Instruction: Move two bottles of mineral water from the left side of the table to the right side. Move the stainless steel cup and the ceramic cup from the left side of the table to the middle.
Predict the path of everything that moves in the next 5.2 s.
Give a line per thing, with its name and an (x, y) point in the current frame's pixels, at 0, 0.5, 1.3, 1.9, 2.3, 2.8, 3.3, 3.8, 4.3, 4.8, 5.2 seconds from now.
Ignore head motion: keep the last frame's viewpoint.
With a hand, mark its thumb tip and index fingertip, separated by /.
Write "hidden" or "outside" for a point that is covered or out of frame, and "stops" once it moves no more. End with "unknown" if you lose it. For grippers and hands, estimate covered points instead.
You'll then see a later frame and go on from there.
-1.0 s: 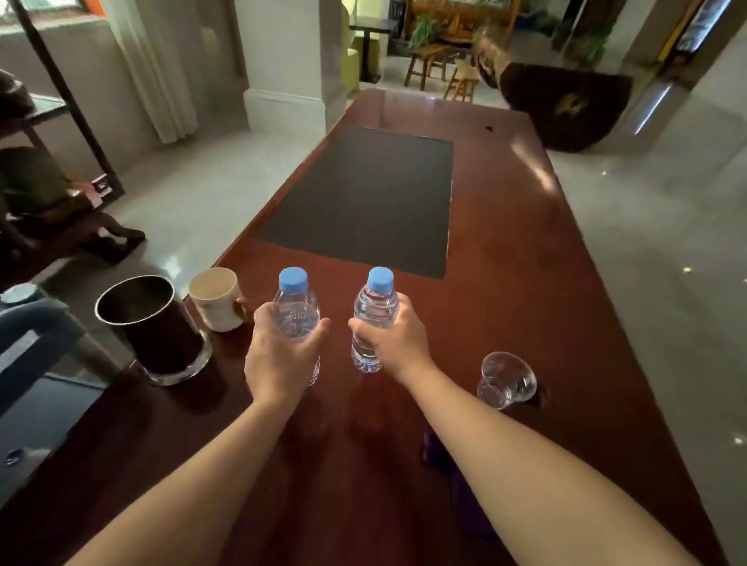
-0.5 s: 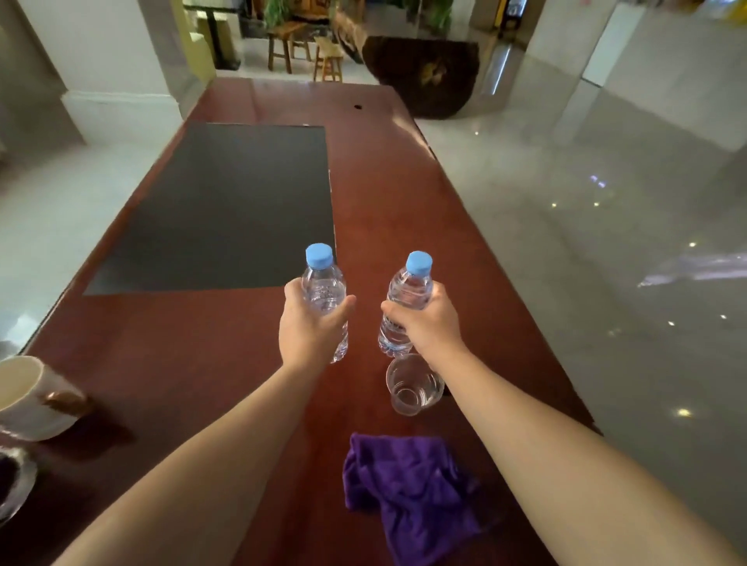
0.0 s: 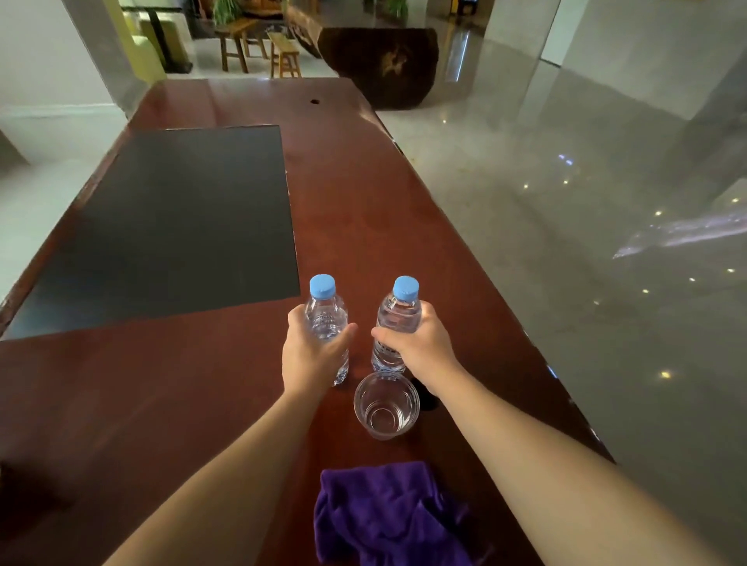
clear water bottle with blue cap: (397, 324) (392, 325) (385, 339) stops
stainless steel cup: outside outside outside outside outside outside outside outside (117, 370) (161, 358) (163, 360)
cream ceramic mug: outside outside outside outside outside outside outside (110, 372) (232, 354) (263, 350) (261, 351)
left hand: (354, 323)/(314, 308) (364, 341)/(301, 308) (194, 337)/(139, 288) outside outside outside outside outside (134, 380)/(66, 343) (179, 366)/(124, 328) (183, 370)/(130, 334)
right hand: (371, 331)/(398, 306) (367, 341)/(397, 303) (323, 312)/(345, 258) outside outside outside outside (122, 384)/(140, 416) (244, 364)/(242, 396) (270, 363)/(276, 391) (266, 362)/(273, 390)

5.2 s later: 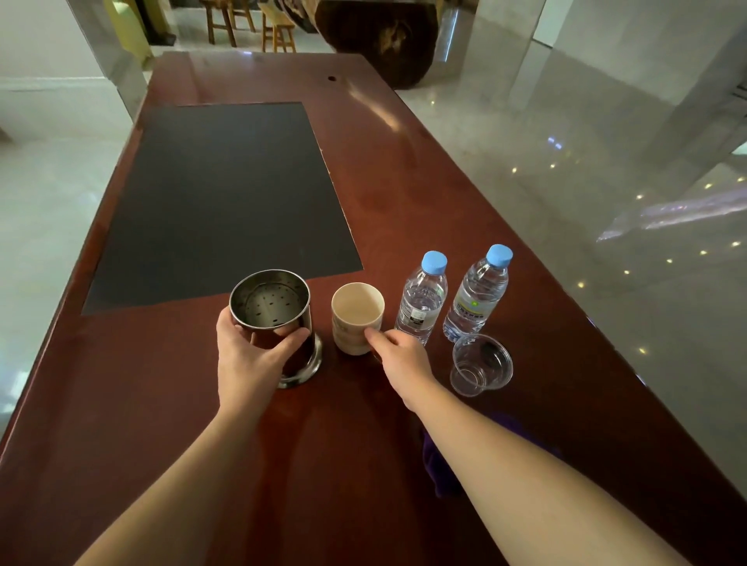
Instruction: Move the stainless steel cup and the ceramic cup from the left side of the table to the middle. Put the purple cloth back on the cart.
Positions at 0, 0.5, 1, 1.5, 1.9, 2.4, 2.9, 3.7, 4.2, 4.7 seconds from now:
purple cloth: (473, 455) (473, 455) (473, 455) (473, 455) (473, 455) (474, 461) (507, 452) (365, 460) outside hidden
left hand: (306, 332)/(247, 301) (290, 345)/(224, 320) (422, 422)/(345, 366) (546, 452)/(466, 401) (496, 455)/(437, 432) (476, 461)/(448, 457) (508, 470)/(507, 455) (325, 546)/(316, 513) unknown
right hand: (368, 327)/(374, 353) (384, 348)/(393, 345) (485, 382)/(478, 330) (580, 405)/(562, 363) (544, 444)/(538, 418) (504, 453)/(504, 436) (554, 450)/(521, 440) (409, 455)/(379, 437) outside unknown

